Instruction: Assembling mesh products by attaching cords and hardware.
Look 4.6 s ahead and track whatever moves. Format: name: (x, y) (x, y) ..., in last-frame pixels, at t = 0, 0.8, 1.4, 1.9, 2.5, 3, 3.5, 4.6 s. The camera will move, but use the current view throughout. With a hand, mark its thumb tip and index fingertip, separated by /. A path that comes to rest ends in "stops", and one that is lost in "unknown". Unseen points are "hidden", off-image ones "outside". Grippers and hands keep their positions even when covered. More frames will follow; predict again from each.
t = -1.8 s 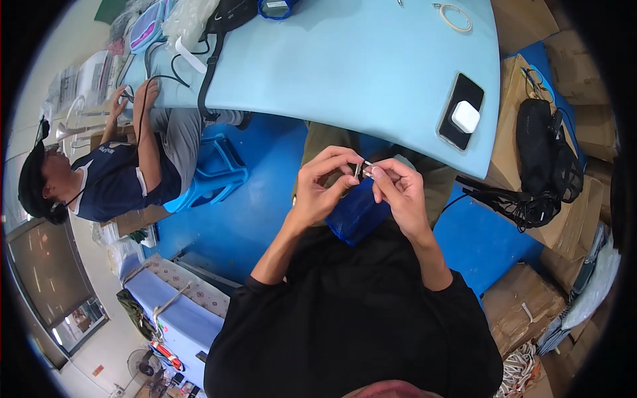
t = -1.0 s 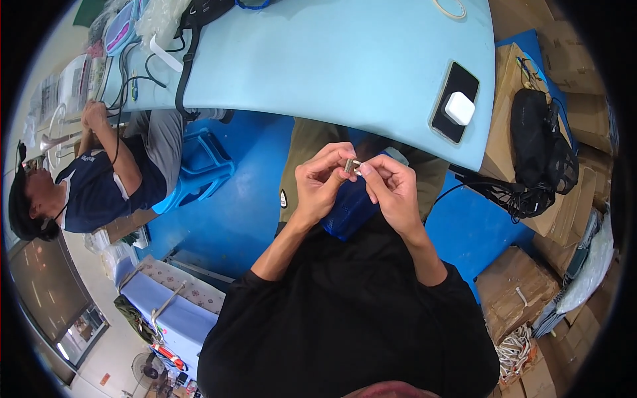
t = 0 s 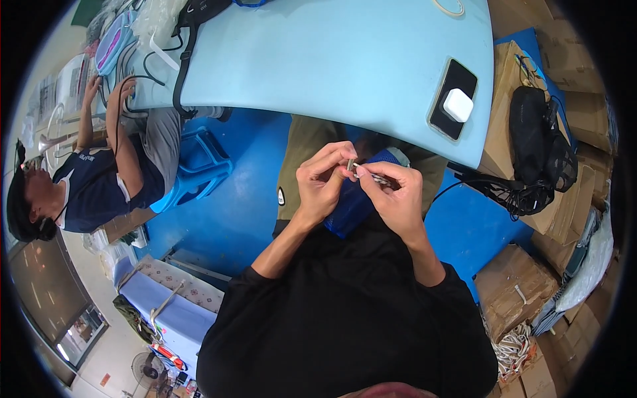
striped white drawstring cord: (378, 178) (363, 174) (370, 177) (362, 166) (357, 168) stops

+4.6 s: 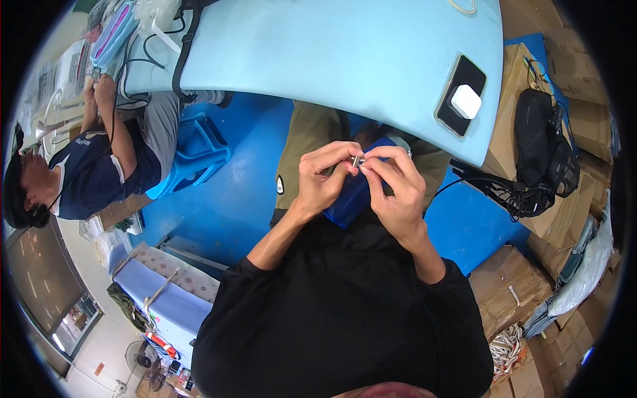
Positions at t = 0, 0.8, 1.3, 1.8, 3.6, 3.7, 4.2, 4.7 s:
blue mesh pouch: (354, 192) (354, 190) (357, 186) (357, 188) (355, 184) (355, 183) (353, 178) (346, 188)
striped white drawstring cord: (363, 161) (360, 160) (368, 164) (367, 168) (389, 144) (387, 142) (376, 150) (318, 148)
metal cord lock: (356, 161) (353, 160) (356, 164) (356, 169) (355, 171) (353, 170) (353, 167) (383, 151)
left hand: (353, 158)/(358, 153) (348, 158)/(356, 152) (345, 159)/(358, 155) (344, 163)/(359, 159) (353, 164)/(355, 164) (349, 163)/(351, 164) (343, 160)/(344, 163) (258, 142)/(256, 149)
right hand: (367, 166)/(369, 159) (367, 166)/(365, 160) (368, 164)/(376, 166) (361, 169)/(373, 169) (358, 168)/(353, 156) (357, 166)/(352, 153) (360, 165)/(356, 153) (386, 147)/(379, 136)

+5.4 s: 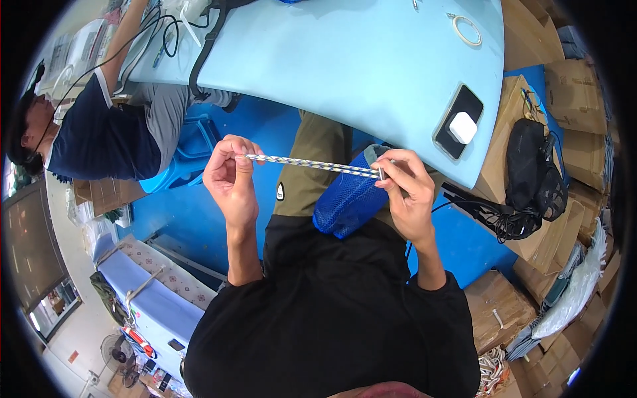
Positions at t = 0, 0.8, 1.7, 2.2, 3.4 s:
striped white drawstring cord: (314, 164) (346, 167) (358, 168) (362, 165) (366, 170)
metal cord lock: (381, 174) (378, 174) (403, 160) (405, 159) hidden
left hand: (249, 151)/(246, 154) (314, 154)/(314, 154) (341, 166)/(343, 154) (351, 165)/(352, 152) (356, 166)/(362, 162)
right hand: (382, 172)/(375, 159) (370, 178)/(379, 175) (368, 178)/(364, 178) (367, 177)/(362, 175) (372, 173)/(373, 170)

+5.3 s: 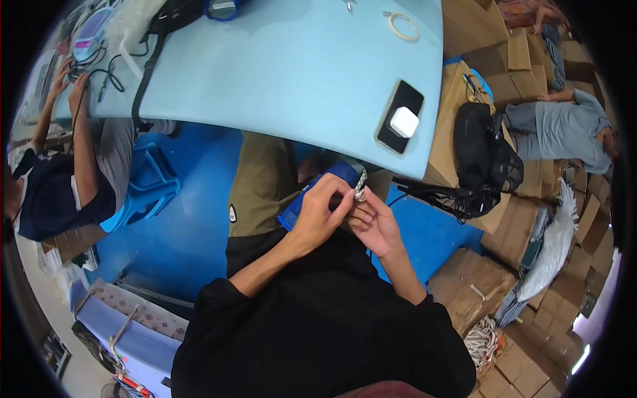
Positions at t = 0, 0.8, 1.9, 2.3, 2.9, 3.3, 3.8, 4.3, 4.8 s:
blue mesh pouch: (317, 194) (327, 195) (332, 184) (336, 184) (327, 184) stops
striped white drawstring cord: (360, 186) (367, 197) (351, 189) (354, 190) (349, 191) (350, 199) (345, 197) stops
left hand: (353, 195)/(349, 193) (362, 212)/(364, 206) (337, 207)/(342, 190) (344, 203)/(349, 193) (338, 201)/(338, 194) (341, 211)/(344, 202) (334, 207)/(339, 196) stops
right hand: (366, 190)/(366, 199) (369, 201)/(364, 210) (344, 204)/(342, 197) (349, 197)/(348, 197) (351, 197)/(344, 198) (347, 208)/(344, 205) (349, 203)/(343, 201) (348, 200)/(342, 197) (345, 205)/(343, 202)

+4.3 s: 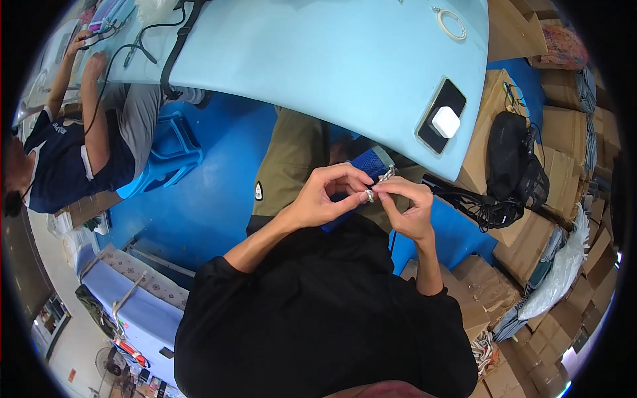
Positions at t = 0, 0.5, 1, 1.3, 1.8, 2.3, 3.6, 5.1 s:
blue mesh pouch: (360, 174) (361, 174) (360, 172) (360, 168) (359, 175) (362, 177) (354, 179) (349, 181)
striped white drawstring cord: (377, 186) (379, 189) (378, 187) (377, 176) (368, 181) (363, 193) (337, 205) (364, 168)
metal cord lock: (392, 169) (393, 170) (391, 170) (390, 164) (383, 166) (378, 177) (362, 188) (378, 154)
left hand: (365, 197)/(369, 184) (366, 201)/(371, 185) (365, 196)/(372, 184) (360, 194)/(369, 179) (349, 192)/(355, 184) (347, 205)/(351, 199) (332, 208)/(326, 202) (351, 172)/(351, 165)
right hand: (382, 192)/(377, 189) (378, 197)/(377, 193) (373, 197)/(374, 194) (366, 194)/(372, 189) (364, 195)/(364, 191) (359, 209)/(354, 205) (344, 214)/(342, 209) (363, 176)/(365, 170)

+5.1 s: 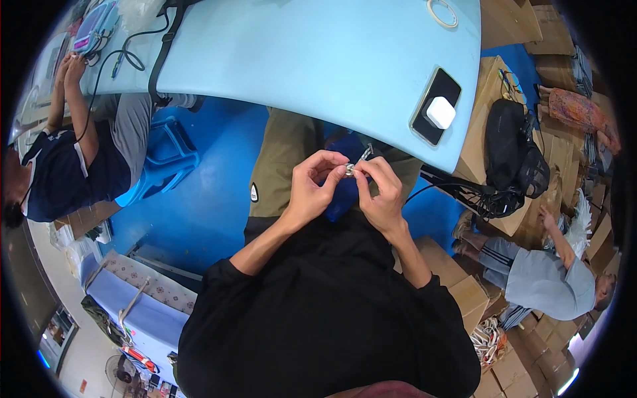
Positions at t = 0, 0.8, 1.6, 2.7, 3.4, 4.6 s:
blue mesh pouch: (342, 177) (340, 167) (343, 168) (333, 165) (326, 166) (325, 162)
striped white drawstring cord: (356, 163) (360, 161) (361, 162) (362, 158) (375, 167) (358, 160)
left hand: (344, 169)/(343, 161) (349, 172)/(345, 167) (355, 169)/(346, 160) (360, 168)/(348, 167) (363, 174)/(368, 170) (356, 163)/(356, 170)
right hand: (357, 171)/(357, 166) (359, 174)/(358, 167) (364, 168)/(364, 165) (370, 160)/(371, 156) (386, 164)/(391, 167) (365, 161)/(367, 157)

